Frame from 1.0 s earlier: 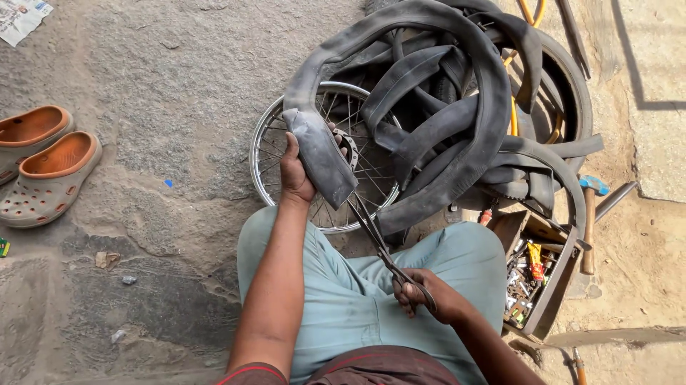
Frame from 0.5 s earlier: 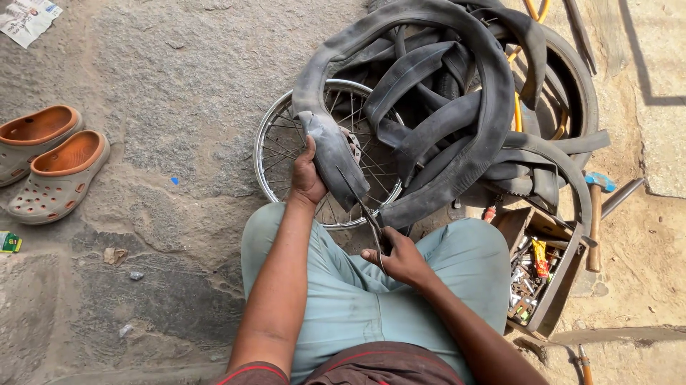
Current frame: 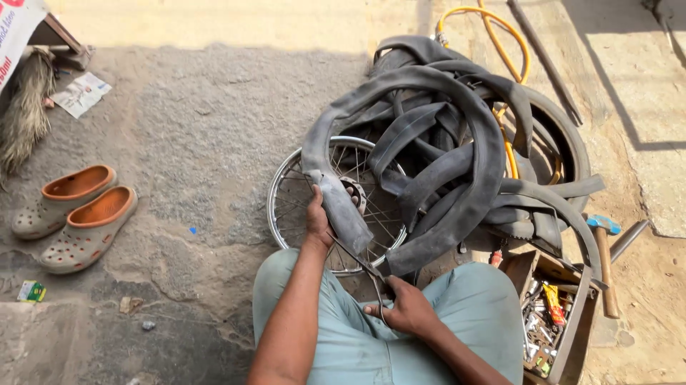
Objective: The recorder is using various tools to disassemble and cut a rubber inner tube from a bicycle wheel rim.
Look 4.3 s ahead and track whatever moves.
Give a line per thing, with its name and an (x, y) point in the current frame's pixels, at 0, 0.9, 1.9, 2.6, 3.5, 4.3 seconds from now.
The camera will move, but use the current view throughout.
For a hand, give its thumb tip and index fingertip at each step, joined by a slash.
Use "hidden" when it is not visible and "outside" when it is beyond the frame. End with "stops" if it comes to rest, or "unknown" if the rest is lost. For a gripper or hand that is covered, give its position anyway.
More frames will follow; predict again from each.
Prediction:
grey rubber inner tube: (315, 152) (314, 148) (322, 160) (326, 164) (331, 178) (327, 178)
large metal scissors: (370, 269) (388, 265) (377, 278) (379, 269) (379, 276) (390, 262)
left hand: (312, 181)/(342, 180) (301, 176)/(336, 170) (339, 209)/(342, 193) (347, 218)/(353, 203) (343, 208)/(357, 206) (343, 208)/(345, 197)
right hand: (364, 304)/(386, 284) (395, 290)/(391, 297) (387, 300)/(389, 314) (380, 283)/(384, 301) (379, 288)/(387, 303) (398, 278)/(406, 293)

